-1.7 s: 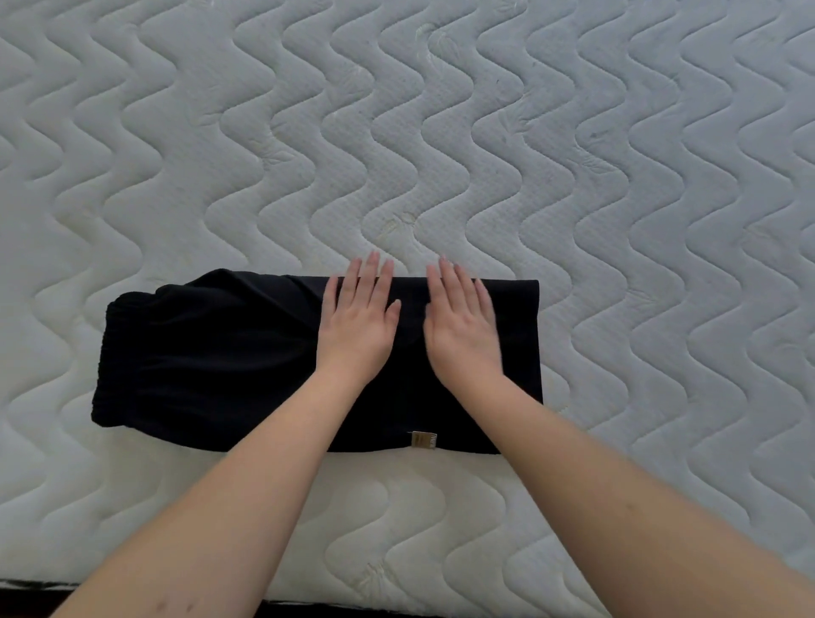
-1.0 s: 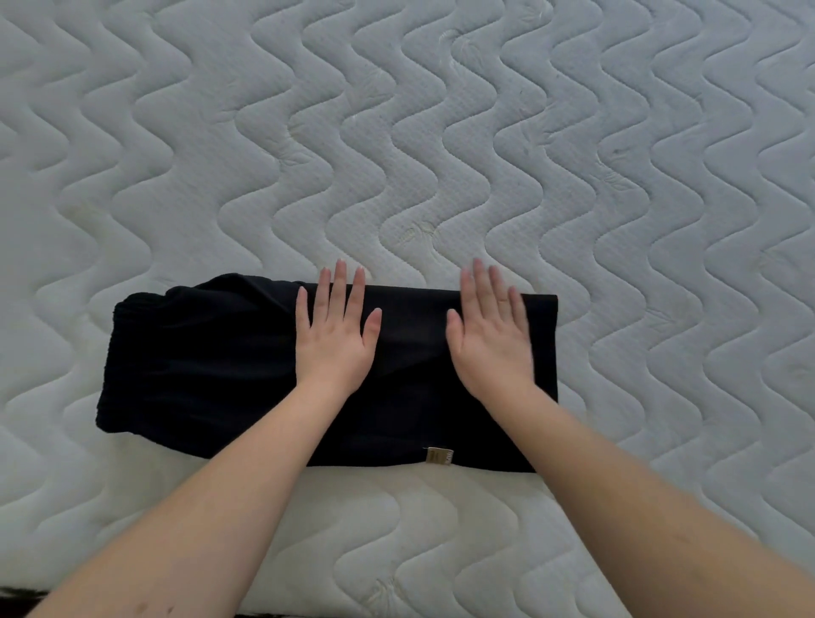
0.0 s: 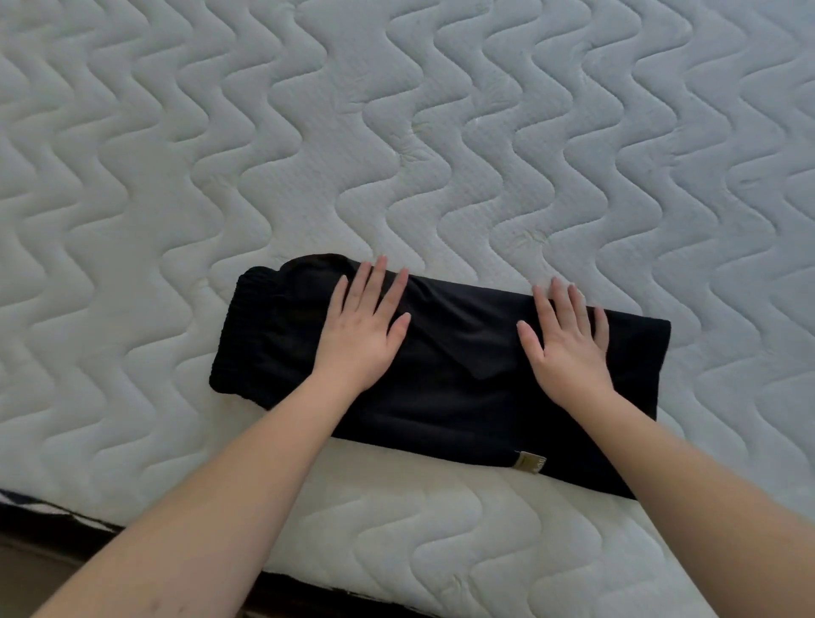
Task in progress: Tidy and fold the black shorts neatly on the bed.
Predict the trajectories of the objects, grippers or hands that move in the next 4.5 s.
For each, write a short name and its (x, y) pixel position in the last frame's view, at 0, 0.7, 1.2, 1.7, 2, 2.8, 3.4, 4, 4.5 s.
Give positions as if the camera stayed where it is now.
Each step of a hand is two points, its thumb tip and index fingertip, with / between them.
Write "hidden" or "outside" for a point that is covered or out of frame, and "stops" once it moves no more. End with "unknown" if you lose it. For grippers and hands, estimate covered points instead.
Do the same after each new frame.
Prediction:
black shorts: (439, 370) (446, 370) (520, 375) (553, 393) (558, 397) (571, 404) (569, 409) (730, 455) (576, 399)
left hand: (405, 314)/(398, 268) (585, 424)/(584, 364) (685, 358)/(708, 318) (690, 337)/(700, 321) (676, 359)/(704, 355) (698, 338)/(712, 321) (710, 340)/(726, 332) outside (522, 298)/(566, 295)
right hand: (526, 324)/(539, 284) (642, 366)/(653, 370) (692, 459)/(695, 470) (708, 492)/(722, 494) (689, 505)/(693, 493) (695, 478)/(704, 505) (692, 475)/(714, 497) outside (555, 440)/(578, 391)

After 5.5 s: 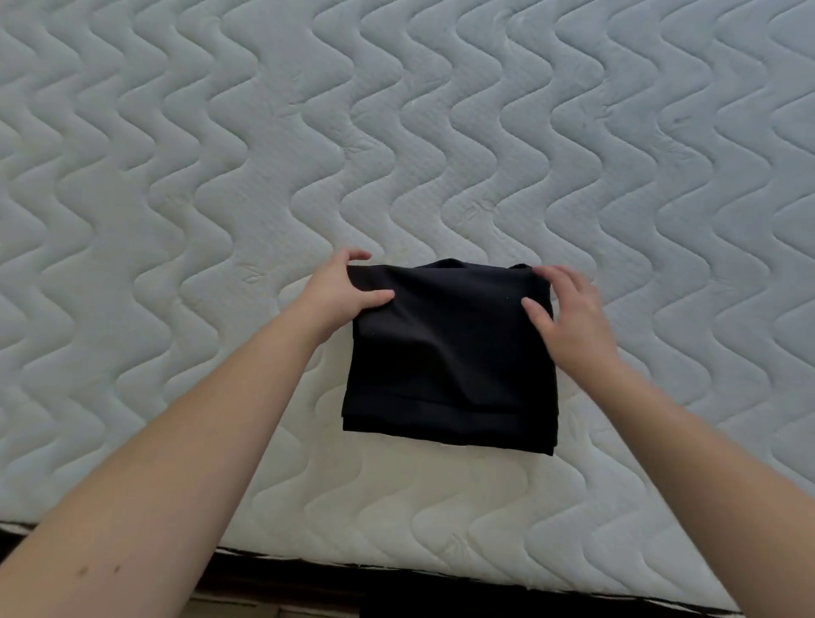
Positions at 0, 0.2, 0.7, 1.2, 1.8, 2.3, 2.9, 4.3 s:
black shorts: (451, 357) (449, 356) (445, 363) (557, 171) (535, 286) (533, 285) (528, 286) (530, 292)
left hand: (396, 291)/(373, 257) (379, 274)/(381, 261) (389, 329)/(382, 284) (439, 194)/(446, 129) (472, 376)/(474, 334) (465, 291)/(435, 284) (447, 292)/(429, 287) (476, 278)/(450, 264)
right hand: (527, 301)/(533, 273) (504, 307)/(508, 276) (506, 317)/(521, 293) (660, 197)/(659, 156) (627, 380)/(634, 343) (560, 328)/(565, 328) (561, 345)/(559, 351) (591, 267)/(611, 262)

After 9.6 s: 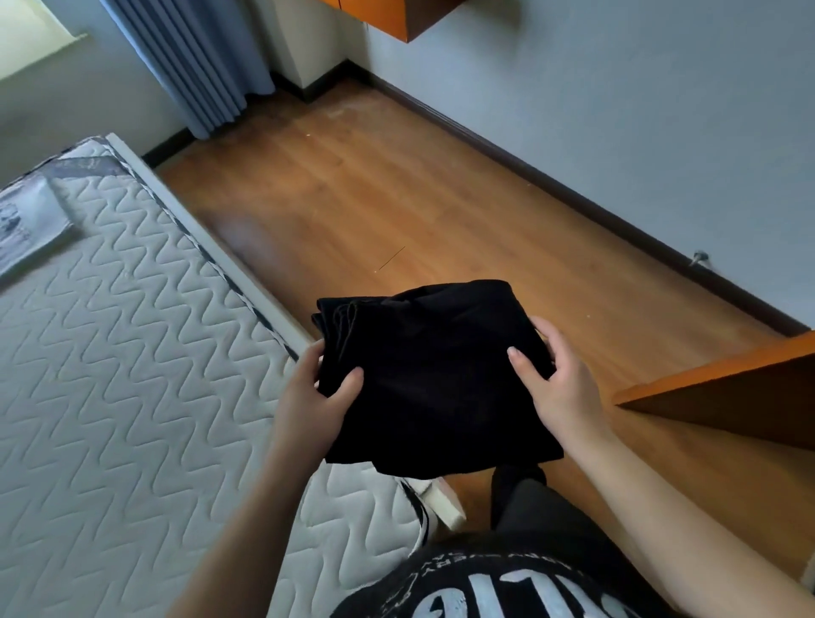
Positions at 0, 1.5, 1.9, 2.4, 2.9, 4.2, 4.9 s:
black shorts: (436, 380) (331, 114) (283, 19) outside outside outside outside
left hand: (357, 369)/(346, 341) (271, 125)/(254, 109) (224, 26)/(197, 12) outside outside outside outside
right hand: (510, 347)/(525, 313) (367, 67)/(362, 45) outside outside outside outside outside

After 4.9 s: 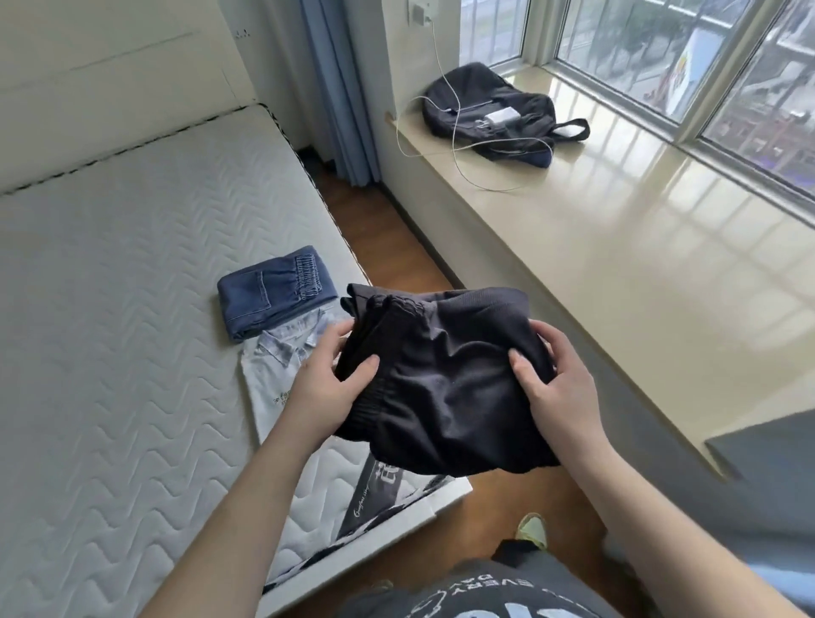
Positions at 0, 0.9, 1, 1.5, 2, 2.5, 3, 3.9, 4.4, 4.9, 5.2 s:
black shorts: (446, 378) (444, 240) (430, 228) (373, 187) (307, 204) (268, 240) (278, 283) (271, 281) (272, 282) (265, 280) (265, 280)
left hand: (378, 358)/(364, 322) (394, 234)/(367, 226) (389, 227)/(356, 219) (334, 198)/(309, 189) (270, 226)/(247, 214) (231, 254)/(214, 252) (251, 289)/(233, 300) (230, 269)/(219, 290) (237, 291)/(226, 295) (252, 278)/(243, 268) (258, 292)/(242, 281)
right hand: (512, 353)/(523, 322) (479, 205)/(478, 184) (460, 194)/(458, 173) (390, 156)/(386, 141) (325, 174)/(315, 159) (298, 217)/(296, 210) (295, 260)/(304, 257) (290, 247)/(301, 245) (299, 280)/(308, 280) (268, 264)/(265, 255) (268, 280)/(265, 267)

